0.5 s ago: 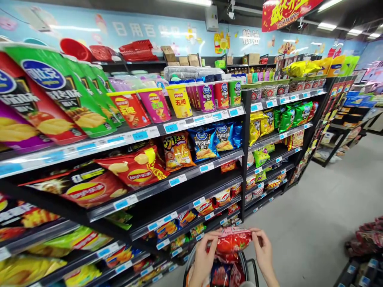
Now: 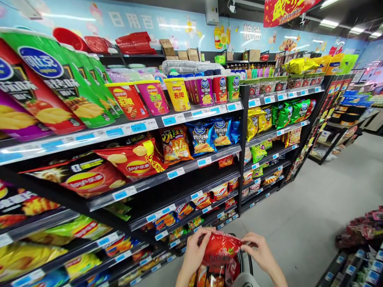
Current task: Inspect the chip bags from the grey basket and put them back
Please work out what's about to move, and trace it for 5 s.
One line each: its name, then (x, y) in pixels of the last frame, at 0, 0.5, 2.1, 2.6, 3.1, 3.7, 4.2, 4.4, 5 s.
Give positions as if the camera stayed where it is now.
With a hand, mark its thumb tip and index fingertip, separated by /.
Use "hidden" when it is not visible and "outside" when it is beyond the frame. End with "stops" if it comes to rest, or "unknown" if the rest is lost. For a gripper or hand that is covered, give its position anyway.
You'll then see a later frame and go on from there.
red-orange chip bag: (221, 249) (230, 260) (242, 244) (241, 243) (240, 240) (240, 240) (238, 239) (240, 238) (242, 236)
left hand: (209, 232)/(214, 236) (210, 237)/(212, 240) (224, 270)/(221, 245) (223, 268)/(220, 245) (223, 266)/(221, 243) (224, 266)/(220, 245) (225, 265)/(220, 245) (220, 265)/(215, 250) unknown
right hand: (240, 243)/(239, 244) (244, 278)/(243, 232) unknown

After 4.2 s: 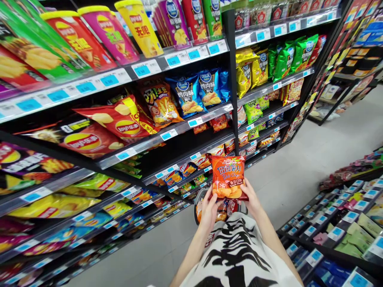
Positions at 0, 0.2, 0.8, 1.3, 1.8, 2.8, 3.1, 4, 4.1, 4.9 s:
right hand: (239, 184)/(237, 178) (233, 191)/(238, 178) (233, 189)/(238, 178) (232, 190)/(237, 179) stops

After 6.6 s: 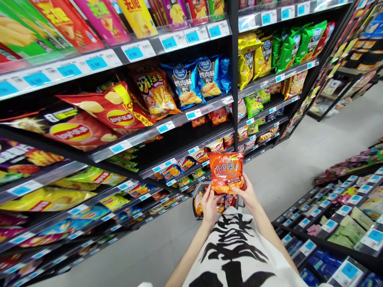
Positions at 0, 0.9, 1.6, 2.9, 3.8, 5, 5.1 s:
red-orange chip bag: (227, 173) (227, 171) (218, 181) (235, 185) stops
left hand: (212, 189)/(211, 181) (225, 195)/(220, 181) (225, 200)/(220, 189) (224, 194)/(221, 185) (220, 190)/(222, 185) stops
right hand: (231, 188)/(237, 171) (231, 185)/(236, 172) (237, 184)/(237, 171) (246, 173)/(246, 175) stops

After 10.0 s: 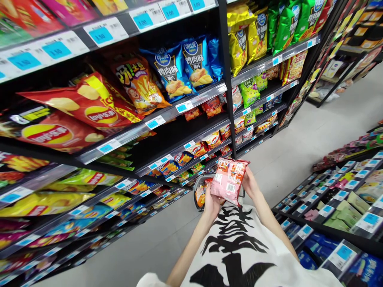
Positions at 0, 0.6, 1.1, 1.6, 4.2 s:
red-orange chip bag: (229, 179) (220, 201) (227, 169) (231, 168) (197, 117)
right hand: (245, 166)/(240, 163) (231, 210)/(220, 186) (232, 170)/(234, 168) (232, 174)/(238, 167) (251, 174)/(251, 177)

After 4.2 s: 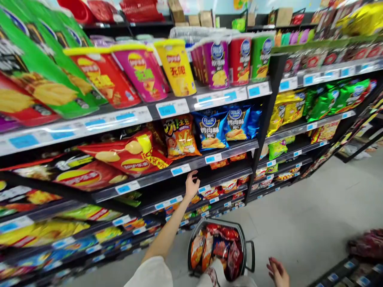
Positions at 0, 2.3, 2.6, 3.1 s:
red-orange chip bag: (235, 258) (229, 264) (207, 280) outside
left hand: (198, 178)/(197, 171) outside outside/(191, 269) outside/(179, 282)
right hand: (272, 263)/(271, 265) (224, 266)/(226, 265) (210, 271)/(206, 273) (186, 266)/(189, 263)

